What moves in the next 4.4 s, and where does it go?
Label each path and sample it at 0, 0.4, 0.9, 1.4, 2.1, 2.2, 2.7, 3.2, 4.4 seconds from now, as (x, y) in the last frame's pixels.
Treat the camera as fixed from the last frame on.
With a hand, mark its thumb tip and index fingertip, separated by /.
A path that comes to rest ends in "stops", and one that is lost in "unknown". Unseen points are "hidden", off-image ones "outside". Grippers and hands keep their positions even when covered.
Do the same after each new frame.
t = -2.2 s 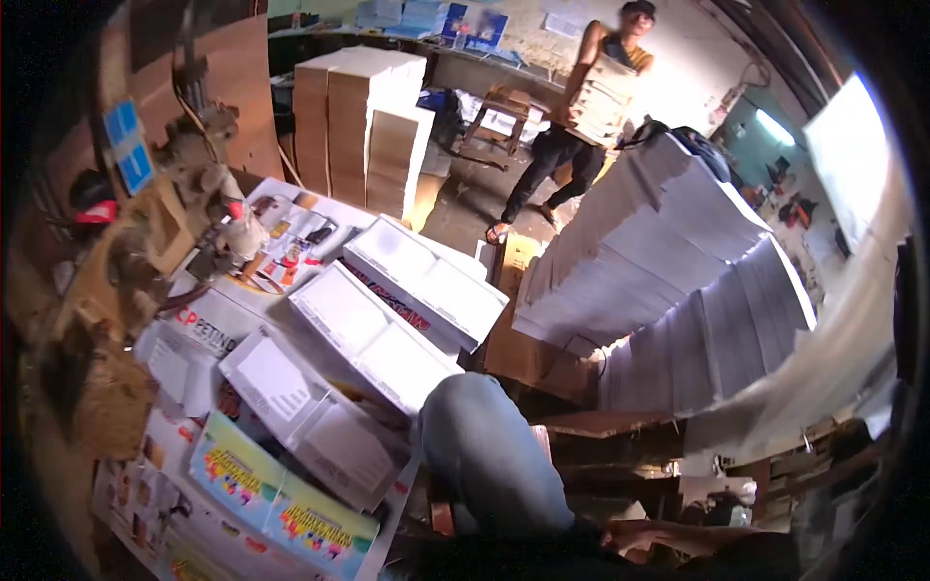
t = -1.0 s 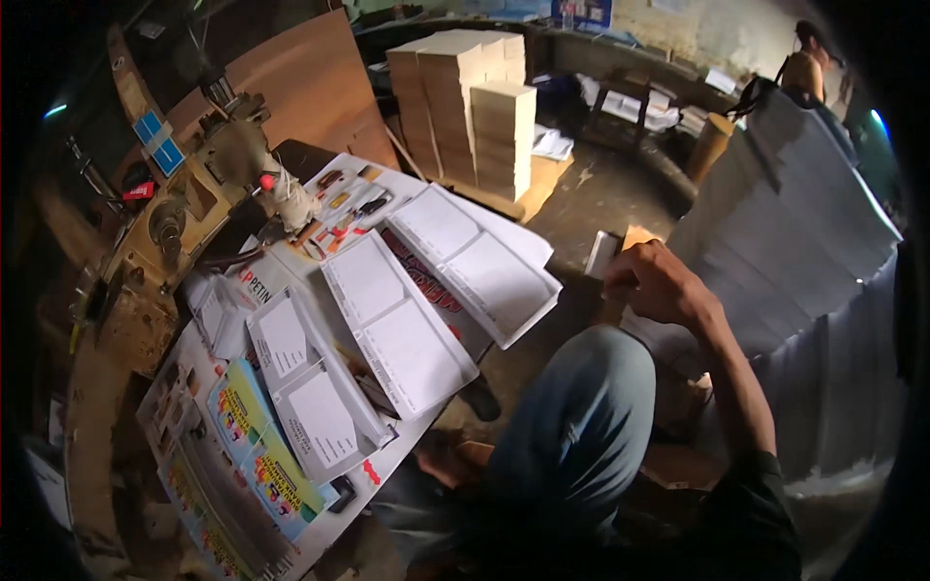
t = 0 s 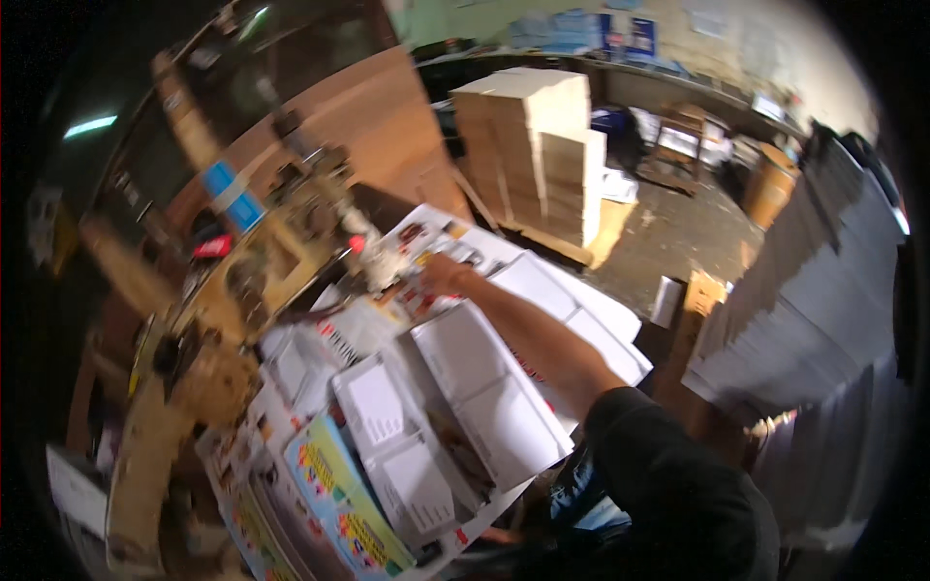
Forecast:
set of printed booklet sheets: (573, 312) (573, 312) (573, 312) (573, 312) (573, 312) (573, 312) (565, 328) (569, 330) (490, 375)
right hand: (429, 298)/(429, 289) (429, 287)/(433, 263) (416, 279)/(416, 276) (485, 472)/(467, 444) (506, 497)/(502, 483) (497, 486)/(487, 474) (622, 336)/(631, 310) (622, 333)/(636, 315) (529, 403)/(534, 354)

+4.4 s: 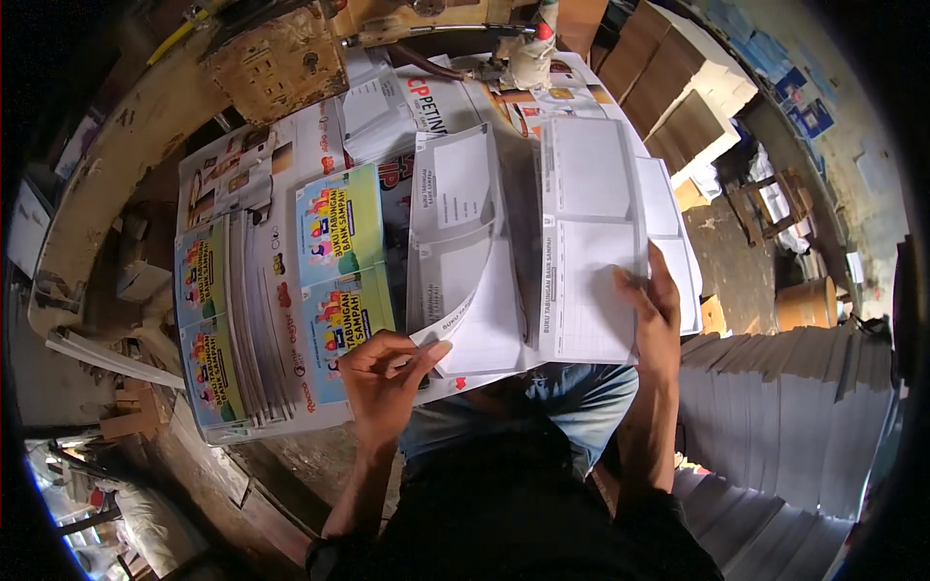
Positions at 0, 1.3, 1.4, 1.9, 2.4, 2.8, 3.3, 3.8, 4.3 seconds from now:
set of printed booklet sheets: (590, 232) (341, 290) (339, 286) (190, 307) (204, 314) stops
set of printed booklet sheets: (666, 232) (666, 232) (666, 232) (666, 232) (666, 232) (666, 232) (666, 232) (654, 243) (638, 237)
stack of blue and green booklet covers: (346, 273) (346, 273) (346, 273) (346, 273) (342, 276) (329, 281) (321, 273) stops
left hand: (439, 347)/(418, 358) (281, 362)/(294, 353) (279, 350)/(278, 340) (175, 353)/(165, 343) (305, 357)/(305, 337) (334, 377)/(304, 346) (378, 333)/(368, 294) (591, 347)/(589, 314) (543, 340)/(534, 335)
right hand: (615, 283)/(635, 244) (381, 323)/(382, 275) (376, 329)/(374, 285) (401, 386)/(366, 355) (400, 445)/(403, 366) (396, 478)/(406, 349) (537, 375)/(534, 339) (688, 273)/(698, 257) (656, 265)/(664, 247)

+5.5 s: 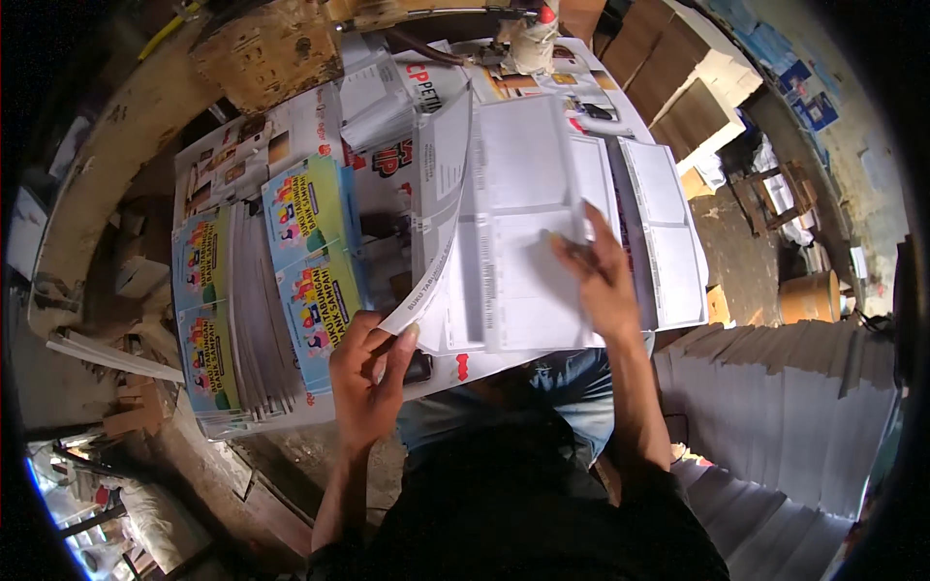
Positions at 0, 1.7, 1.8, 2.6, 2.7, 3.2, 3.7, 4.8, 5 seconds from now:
set of printed booklet sheets: (535, 218) (204, 290) (198, 289) (204, 300) stops
set of printed booklet sheets: (666, 229) (666, 229) (666, 229) (705, 249) (702, 247) (633, 239) (593, 238) (489, 242) (488, 242)
left hand: (418, 342)/(404, 319) (194, 334)/(179, 323) (191, 339)/(174, 329) (603, 344)/(596, 306) (596, 334)/(588, 316) (591, 326)/(576, 332) (498, 359)/(483, 281) (441, 399)/(414, 312) (383, 386)/(350, 306)
right hand: (563, 251)/(581, 205) (467, 324)/(451, 275) (515, 305)/(501, 263) (718, 282)/(725, 268) (719, 283)/(728, 265) (650, 281)/(666, 245) (615, 271)/(629, 252) (545, 264)/(552, 237) (550, 252)/(558, 239)

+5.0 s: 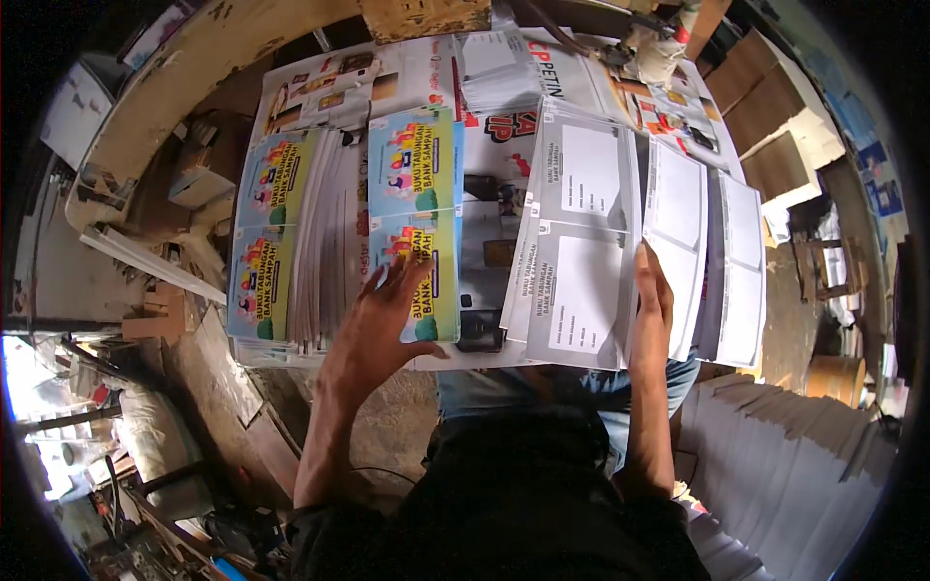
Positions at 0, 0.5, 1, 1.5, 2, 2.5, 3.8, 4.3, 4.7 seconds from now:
set of printed booklet sheets: (584, 232) (480, 204) (381, 234) (265, 228) stops
set of printed booklet sheets: (740, 264) (740, 264) (740, 264) (740, 264) (729, 268) (765, 304) (666, 255) (668, 254) (684, 245)
left hand: (447, 352)/(434, 262) (343, 309)/(348, 303) (336, 271)/(323, 259) (238, 262)/(218, 237) (641, 327)/(661, 295) (661, 371)/(667, 309) (570, 404)/(608, 334) (538, 325)/(544, 314) (499, 296)/(501, 299)
right hand: (642, 258)/(644, 247) (518, 245)/(546, 193) (404, 277)/(422, 219) (608, 286)/(637, 242) (758, 322)/(769, 322) (772, 345)/(782, 331) (701, 290)/(701, 286) (687, 296)/(700, 281) (694, 303)/(721, 273)

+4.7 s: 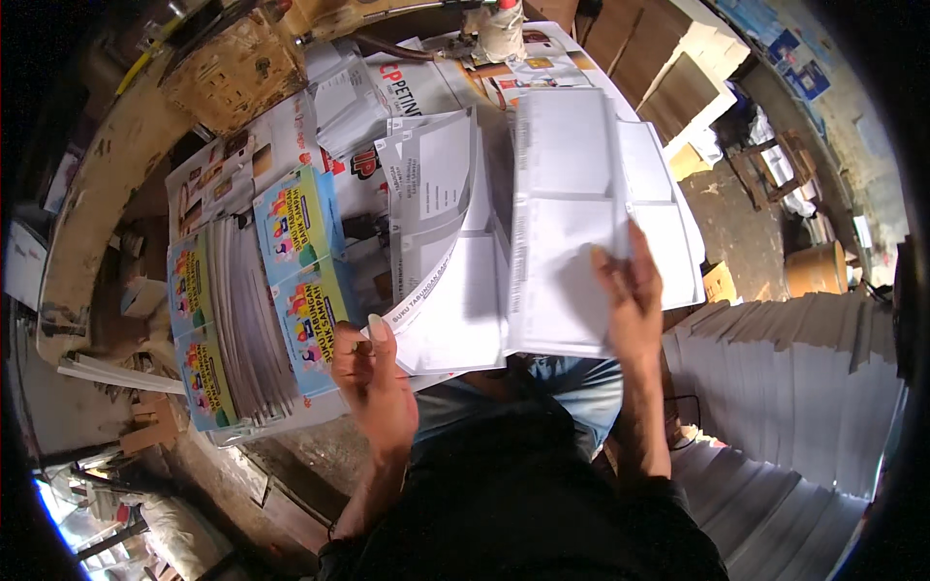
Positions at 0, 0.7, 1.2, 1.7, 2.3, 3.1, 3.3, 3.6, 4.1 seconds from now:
set of printed booklet sheets: (567, 211) (459, 241) (321, 279) (321, 279) (266, 302) (198, 322) stops
set of printed booklet sheets: (657, 206) (657, 206) (657, 206) (657, 206) (657, 206) (657, 206) (648, 212) (691, 219) (683, 222)
left hand: (380, 329)/(386, 330) (347, 391)/(315, 328) (271, 385)/(280, 380) (295, 392)/(287, 381) (241, 353)/(240, 343) (399, 266)/(375, 229) (598, 322)/(601, 267) (596, 333)/(588, 276) (587, 315)/(575, 305)
right hand: (598, 264)/(621, 222) (488, 262)/(504, 236) (357, 287)/(356, 231) (357, 313)/(355, 255) (301, 361)/(295, 289) (679, 239)/(697, 223) (683, 247)/(698, 235) (703, 254)/(708, 242) (703, 254)/(709, 237)

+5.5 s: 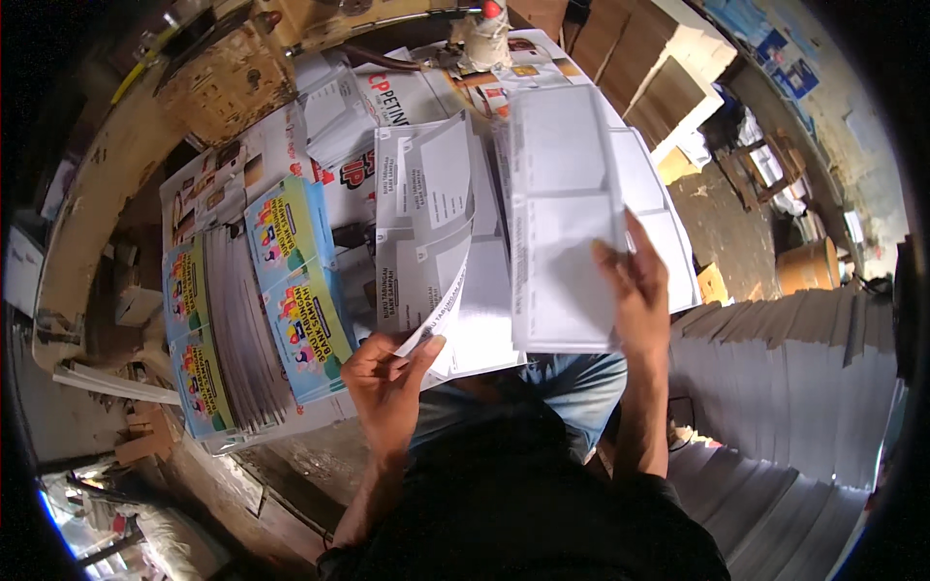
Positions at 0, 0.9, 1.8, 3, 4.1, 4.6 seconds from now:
set of printed booklet sheets: (567, 211) (452, 240) (208, 331) (194, 342) stops
set of printed booklet sheets: (654, 215) (654, 215) (654, 215) (655, 227) (568, 233) (481, 224)
left hand: (432, 344)/(422, 345) (303, 367)/(299, 366) (199, 377)/(196, 367) (581, 329)/(579, 257) (455, 362)/(450, 291) (368, 338)/(368, 344)
right hand: (595, 255)/(616, 211) (492, 266)/(505, 224) (286, 410)/(262, 343) (693, 266)/(700, 260) (615, 245)/(613, 244) (513, 263)/(536, 224)

